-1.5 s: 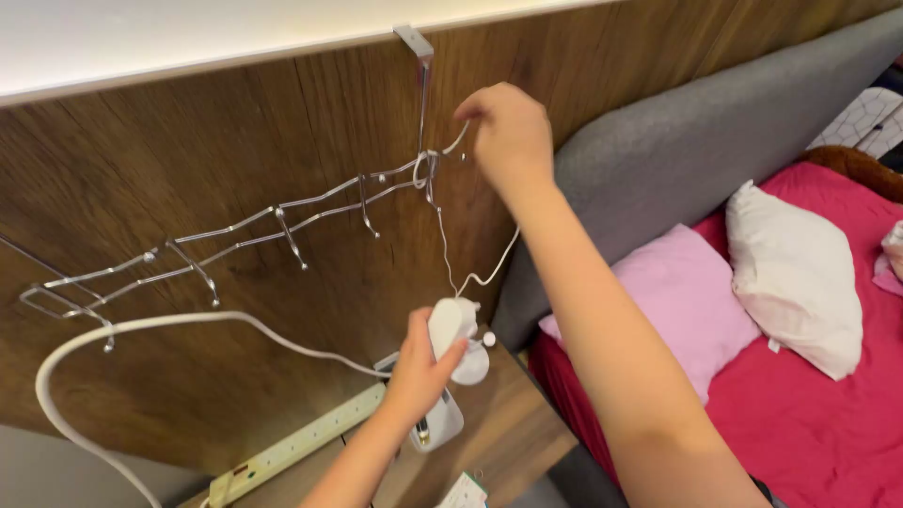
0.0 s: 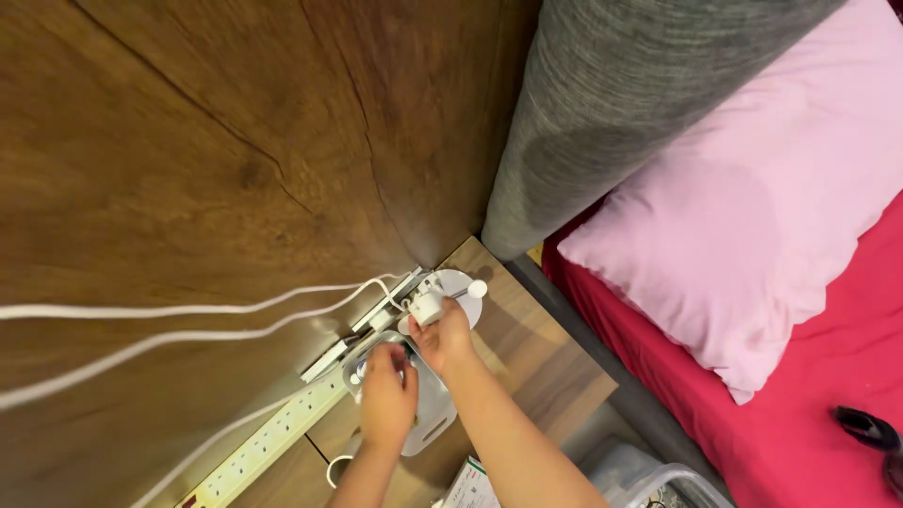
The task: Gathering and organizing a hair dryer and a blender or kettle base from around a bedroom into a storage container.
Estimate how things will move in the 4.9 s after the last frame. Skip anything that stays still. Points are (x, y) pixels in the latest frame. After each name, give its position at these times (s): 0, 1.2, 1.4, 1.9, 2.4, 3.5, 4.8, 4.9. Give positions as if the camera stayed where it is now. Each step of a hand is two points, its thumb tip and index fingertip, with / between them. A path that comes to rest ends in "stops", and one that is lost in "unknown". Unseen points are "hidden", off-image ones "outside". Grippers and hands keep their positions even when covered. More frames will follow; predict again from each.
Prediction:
white charger plug: (426, 303) (452, 294) (448, 308) (425, 325) (415, 332) (446, 293) (430, 292) (431, 291)
thin white charging cable: (212, 334) (211, 402) (174, 395) (40, 210) outside (184, 335) stops
left hand: (412, 365)/(406, 345) (267, 397)/(281, 369) (240, 398)/(276, 395) (99, 429)/(152, 357) unknown
right hand: (445, 297)/(427, 293) (441, 313)/(459, 285) (434, 327)/(452, 290) (424, 351)/(435, 310) (414, 361)/(427, 318) (439, 314)/(456, 288) (425, 305)/(443, 286) (419, 303)/(443, 284)

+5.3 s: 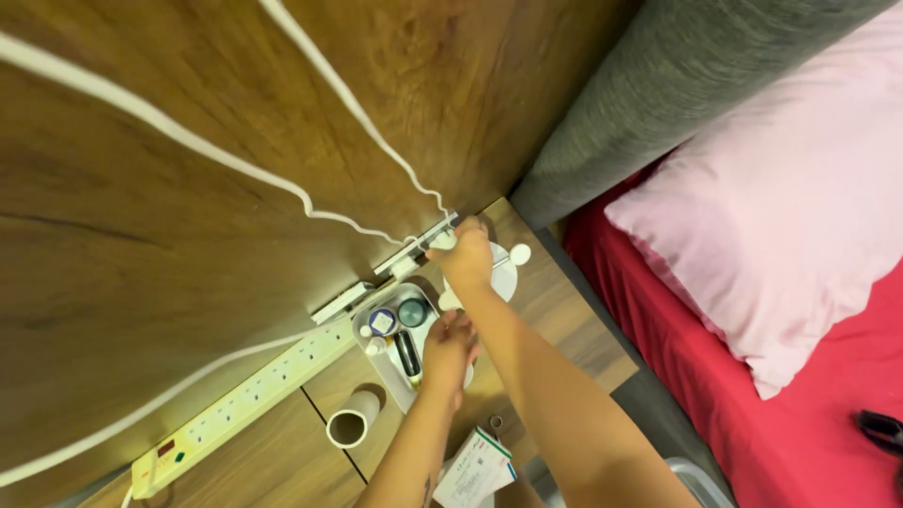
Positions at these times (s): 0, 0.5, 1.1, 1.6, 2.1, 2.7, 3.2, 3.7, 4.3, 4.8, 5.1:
white charging stand with round base: (498, 274) (483, 269) (479, 257) (473, 275) (473, 275) (476, 268) (482, 259) (476, 256) (476, 257) (483, 254) (483, 251)
left hand: (465, 323)/(457, 310) (419, 288)/(450, 299) (429, 285)/(441, 294) (447, 265)/(442, 249) (448, 258)/(445, 250) (446, 299)/(443, 272) (440, 283)/(435, 275) (442, 285)/(442, 270) (452, 285)/(448, 273) (468, 287)/(448, 267) (472, 281)/(455, 258)
right hand: (430, 255)/(457, 234) (501, 282)/(507, 283) (498, 253)/(509, 257) (458, 226)/(463, 220) (466, 252)/(463, 237) (490, 267)/(496, 261) (482, 295)/(506, 261) (466, 299)/(501, 229) (473, 299)/(507, 230) (474, 300)/(514, 233) (476, 322)/(510, 276)

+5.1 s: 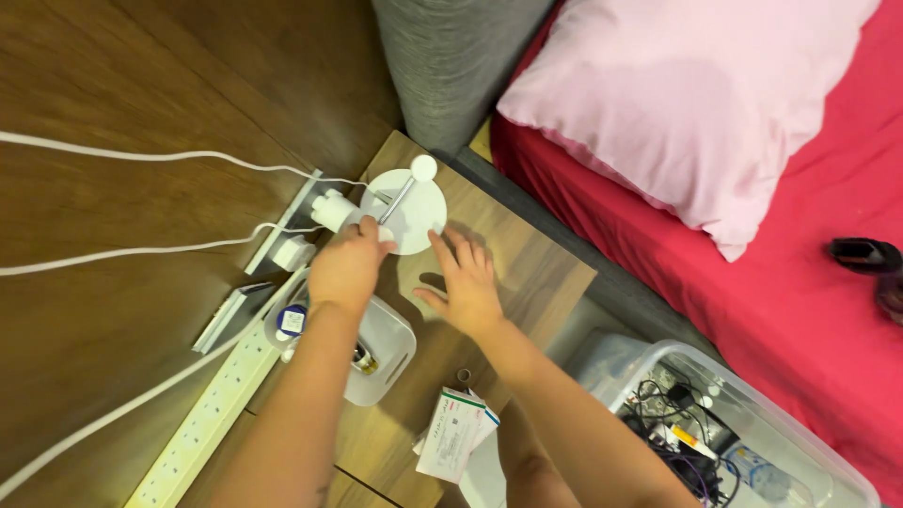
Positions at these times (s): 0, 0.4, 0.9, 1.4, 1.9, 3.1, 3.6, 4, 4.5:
clear plastic water bottle: (762, 477) (762, 477) (762, 477) (762, 477) (762, 477) outside outside outside outside
left hand: (394, 251)/(366, 233) (459, 369)/(445, 324) outside outside outside outside outside outside outside
right hand: (417, 294)/(436, 230) (502, 360)/(499, 333) outside outside outside outside outside outside outside

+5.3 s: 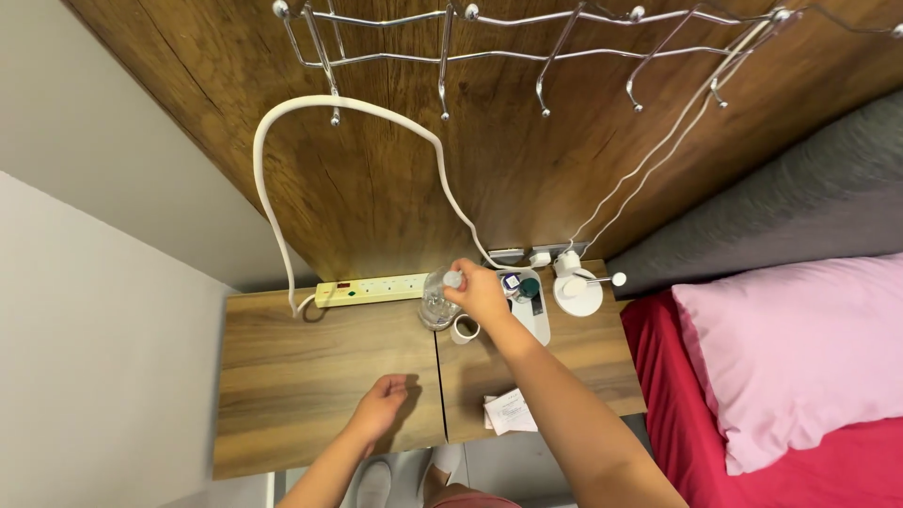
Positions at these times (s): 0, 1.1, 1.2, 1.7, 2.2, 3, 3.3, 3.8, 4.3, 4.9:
clear plastic water bottle: (440, 301) (452, 280) (452, 280) (452, 280) (452, 280) (452, 280) (452, 280) hidden hidden hidden
white medicine packets: (509, 412) (509, 412) (483, 394) (487, 373) (496, 347) stops
left hand: (404, 391)/(405, 380) (441, 399)/(438, 382) (459, 400)/(456, 373) (474, 370)/(486, 352) (487, 372)/(491, 325) (484, 370)/(491, 331) (473, 428)/(502, 400) (458, 501)/(467, 497) outside outside
right hand: (445, 290)/(452, 274) (505, 357)/(511, 361) (493, 402)/(494, 412) (484, 378)/(489, 374) (514, 360)/(515, 351) (498, 320)/(504, 311) (511, 416)/(517, 412) outside outside outside

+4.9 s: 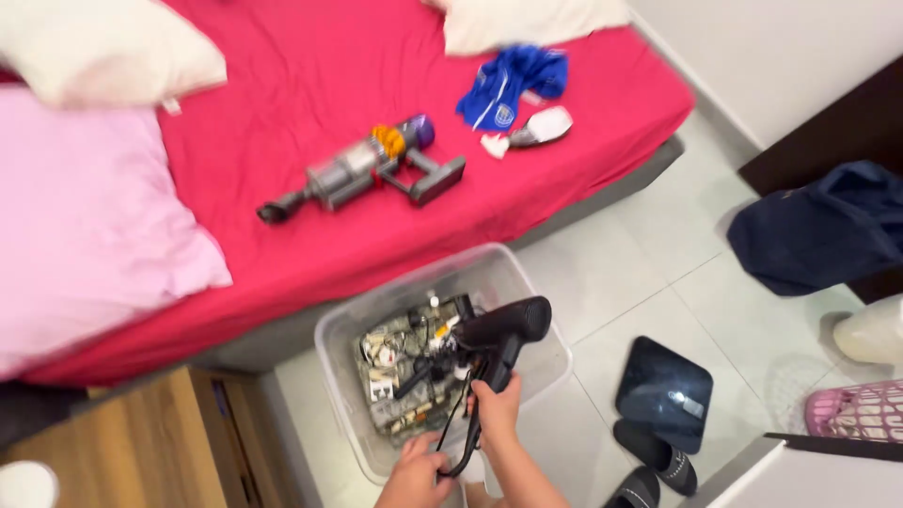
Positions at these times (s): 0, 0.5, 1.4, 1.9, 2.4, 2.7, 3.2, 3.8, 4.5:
black hair dryer with cord: (505, 336) (559, 107) (671, 74) (510, 208) (537, 156) (490, 52) outside (477, 189) (587, 154)
left hand: (451, 484)/(446, 471) (355, 424)/(355, 401) (400, 367)/(398, 387) (375, 176)/(395, 242) (237, 269)/(307, 254) (444, 318)/(459, 293) (404, 325)/(409, 343) (405, 256)/(414, 288) (458, 410)/(417, 372)
right hand: (475, 381)/(498, 367) (505, 206)/(512, 200) (584, 273)/(589, 222) (475, 335)/(484, 292) (475, 289)/(502, 275) (433, 228)/(460, 222) (520, 224)/(544, 189) (449, 342)/(457, 290) (511, 266)/(522, 259)

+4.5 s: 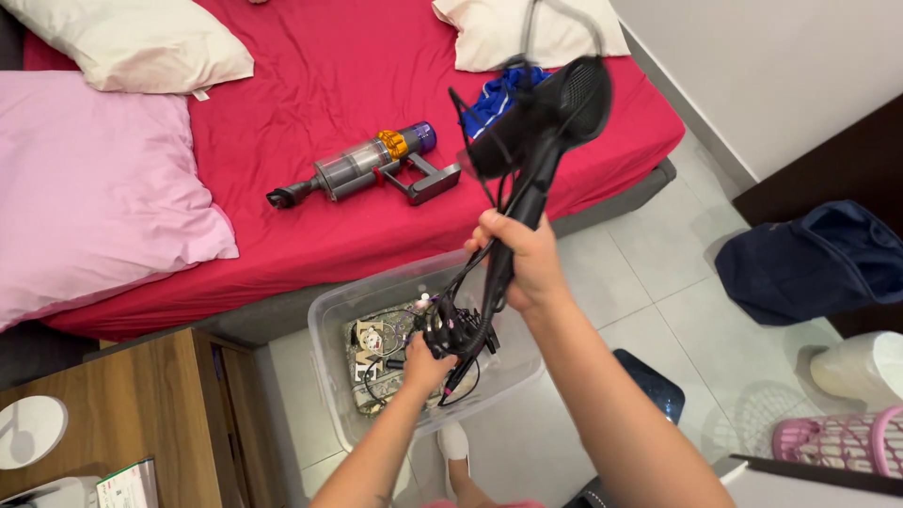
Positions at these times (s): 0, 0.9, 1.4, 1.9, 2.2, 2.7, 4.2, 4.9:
black hair dryer with cord: (546, 138) (385, 259) outside outside outside outside hidden hidden
left hand: (455, 360)/(421, 328) (254, 499)/(229, 502) outside unknown
right hand: (488, 216)/(498, 213) (398, 377)/(402, 344) outside outside outside outside unknown

